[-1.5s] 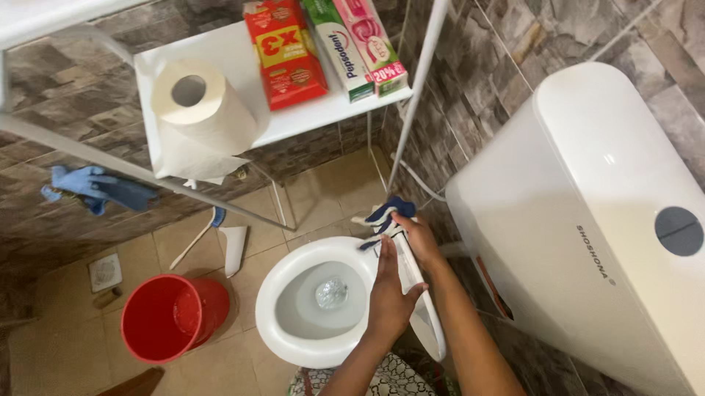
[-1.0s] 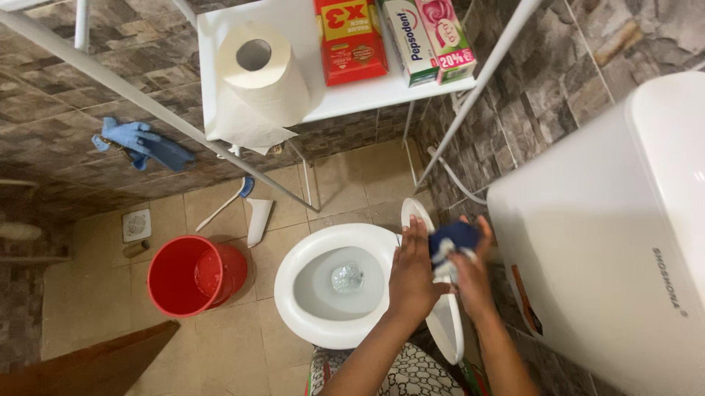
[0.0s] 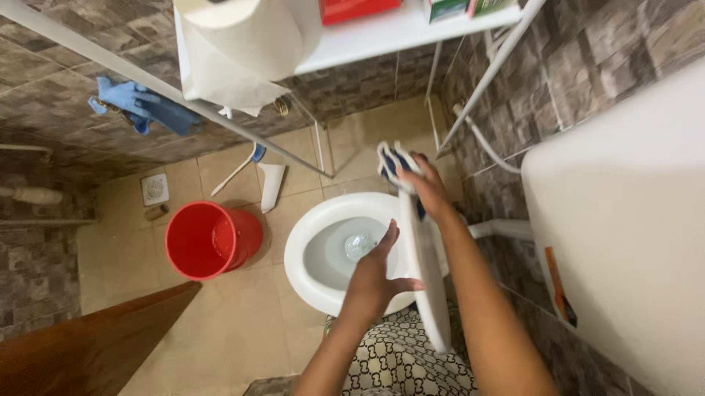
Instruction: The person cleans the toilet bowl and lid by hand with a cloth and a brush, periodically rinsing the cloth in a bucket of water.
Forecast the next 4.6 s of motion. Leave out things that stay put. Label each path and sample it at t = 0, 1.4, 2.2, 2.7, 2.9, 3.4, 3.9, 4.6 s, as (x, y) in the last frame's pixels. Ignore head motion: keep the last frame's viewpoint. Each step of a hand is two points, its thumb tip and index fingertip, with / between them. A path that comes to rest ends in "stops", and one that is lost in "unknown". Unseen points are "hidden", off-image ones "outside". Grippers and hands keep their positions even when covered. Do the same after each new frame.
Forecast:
navy blue cloth with white trim: (401, 171) (334, 274) (330, 234) (442, 257) (430, 233) (373, 279) (345, 188) (392, 181)
white toilet lid: (425, 270) (365, 248) (362, 248) (357, 247) (354, 245) (355, 241) stops
left hand: (424, 291)/(389, 220) (286, 274)/(285, 252) (287, 273)/(293, 266) (296, 261)/(297, 250) (296, 258)/(297, 249) (297, 262)/(298, 249) (293, 263)/(293, 250) (291, 267)/(296, 266)
right hand: (403, 172)/(401, 160) (320, 292)/(302, 262) (312, 245)/(296, 228) (436, 259)/(457, 245) (418, 209)/(426, 200) (379, 307)/(360, 282) (340, 205)/(330, 190) (377, 170)/(388, 168)

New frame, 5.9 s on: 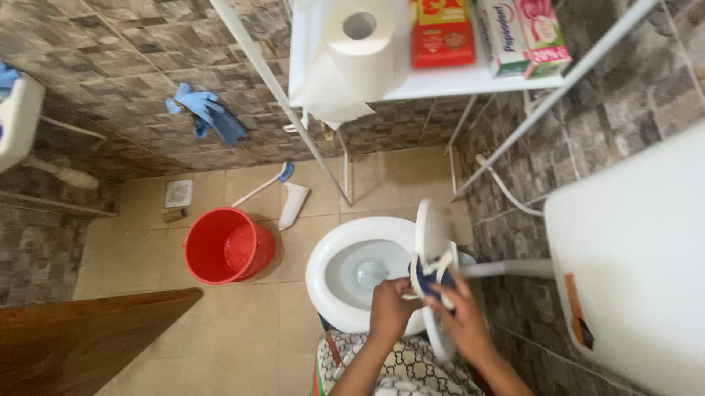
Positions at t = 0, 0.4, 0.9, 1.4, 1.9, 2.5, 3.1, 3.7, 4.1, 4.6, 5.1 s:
navy blue cloth with white trim: (434, 279) (467, 238) (517, 268) (486, 263) (489, 262) (495, 250) (490, 228) (504, 270) (506, 272) (506, 281) (505, 266)
white toilet lid: (436, 275) (462, 294) (476, 298) (473, 292) (469, 281) (470, 287) (473, 276) stops
left hand: (426, 302)/(424, 287) (459, 309)/(449, 304) (476, 299)/(469, 295) (477, 294)/(466, 298) (472, 285)/(470, 292) (478, 286)/(474, 297) (492, 293)/(474, 290) (486, 295)/(493, 257) (482, 282)/(487, 255) (488, 281)/(487, 255) (480, 281)/(492, 255)
right hand: (427, 304)/(425, 286) (483, 221)/(484, 217) (549, 263)/(533, 248) (475, 277)/(476, 266) (475, 277)/(480, 261) (475, 255)/(497, 259) (475, 219)/(500, 230) (484, 298)/(492, 276) (482, 286)/(496, 275) (483, 288)/(502, 283) (485, 283)/(494, 266)

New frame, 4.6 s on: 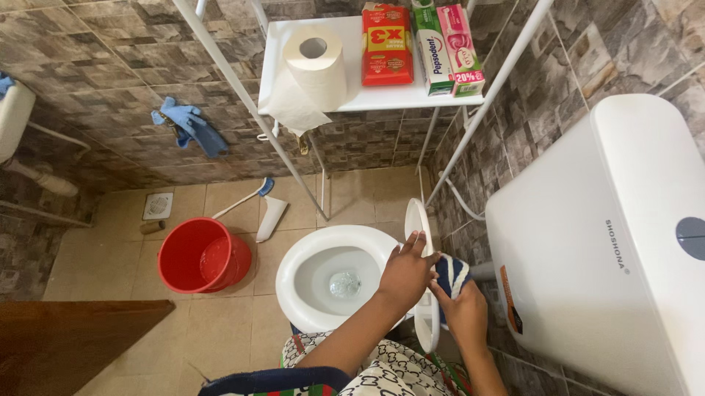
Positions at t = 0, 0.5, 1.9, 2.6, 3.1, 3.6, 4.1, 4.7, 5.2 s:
navy blue cloth with white trim: (451, 277) (454, 263) (427, 209) (432, 223) (430, 211) (429, 226) (434, 220) (470, 292) (507, 292)
white toilet lid: (423, 275) (427, 275) (420, 265) (420, 258) (424, 260) (422, 259) (430, 261) (440, 258) (442, 280)
left hand: (435, 277)/(436, 254) (428, 277)/(439, 253) (436, 278)/(416, 244) (435, 273)/(414, 261) (434, 276)/(418, 273) (436, 276)/(422, 276) (439, 281)/(418, 273) (457, 283)/(437, 276) (447, 296)/(424, 249)
right hand: (430, 283)/(448, 280) (433, 280)/(442, 265) (419, 227)/(426, 224) (422, 248)/(431, 246) (420, 221)/(427, 227) (421, 245)/(437, 251) (430, 213)/(436, 225) (457, 312)/(456, 313) (469, 300)/(482, 293)

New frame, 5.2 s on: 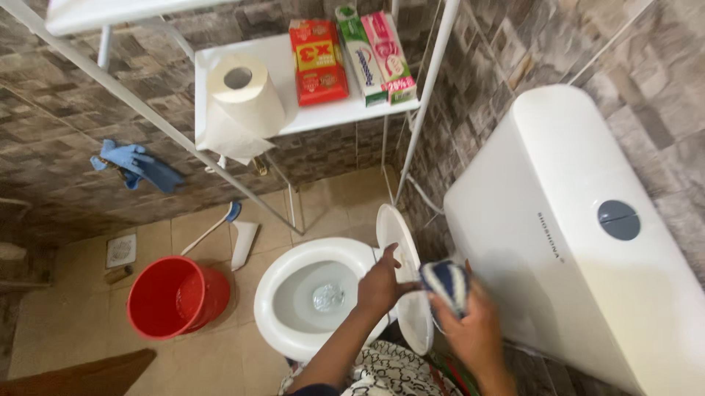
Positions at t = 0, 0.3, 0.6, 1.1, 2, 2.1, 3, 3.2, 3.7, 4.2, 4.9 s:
navy blue cloth with white trim: (445, 286) (368, 276) (333, 257) (414, 282) (272, 319) (252, 336) (267, 264) stops
white toilet lid: (405, 277) (423, 293) (430, 284) (418, 280) stops
left hand: (420, 289)/(392, 247) (398, 277)/(400, 257) (362, 254)/(369, 243) (403, 263)/(422, 245) (240, 351)/(248, 338) (230, 370)/(219, 359) (57, 383)/(73, 363) outside/(38, 381) outside outside outside
right hand: (435, 291)/(447, 282) (407, 301)/(398, 286) (442, 299)/(460, 277) (419, 299)/(416, 277) (321, 305)/(305, 261) (292, 319)/(277, 283) (80, 381)/(79, 358) outside/(52, 376) outside outside outside

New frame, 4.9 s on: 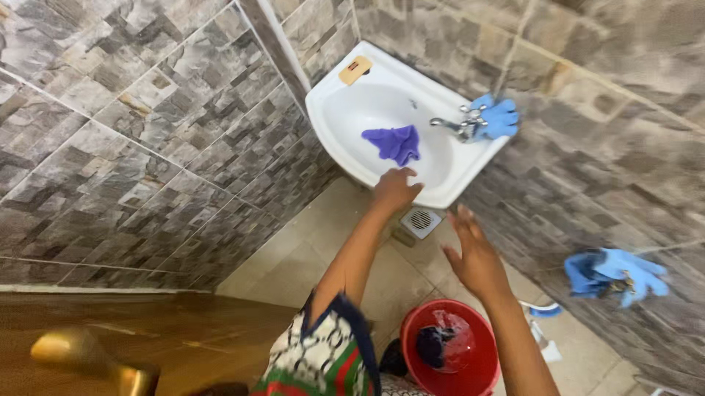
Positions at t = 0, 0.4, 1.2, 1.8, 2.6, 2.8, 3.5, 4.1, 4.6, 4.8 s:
purple glove-shaped cloth: (394, 143) (394, 143) (424, 130) outside outside outside outside outside outside outside
left hand: (422, 187)/(412, 175) (420, 180)/(417, 171) (430, 146)/(427, 161) outside outside outside outside outside outside outside
right hand: (444, 248)/(451, 216) (420, 213)/(417, 188) (424, 224)/(427, 191) outside outside outside outside outside outside outside

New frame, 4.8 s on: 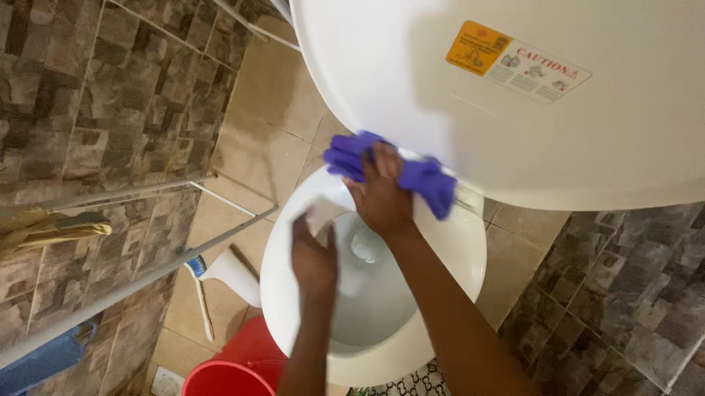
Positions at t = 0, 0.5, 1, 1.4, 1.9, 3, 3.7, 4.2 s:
purple glove-shaped cloth: (391, 171) (434, 185) (397, 178) (357, 139) (366, 152) (438, 186) (384, 237) (459, 171)
left hand: (333, 228)/(311, 212) (324, 228)/(276, 201) (321, 232)/(273, 206) (326, 231)/(277, 208) (325, 232)/(278, 207) (317, 233)/(267, 211) (322, 226)/(268, 208) (319, 228)/(267, 204)
right hand: (356, 183)/(377, 149) (403, 175)/(403, 164) (373, 174)/(370, 159) (341, 129)/(332, 114) (369, 163)/(354, 139) (444, 181)/(445, 171) (405, 246)/(381, 231) (433, 177)/(423, 161)

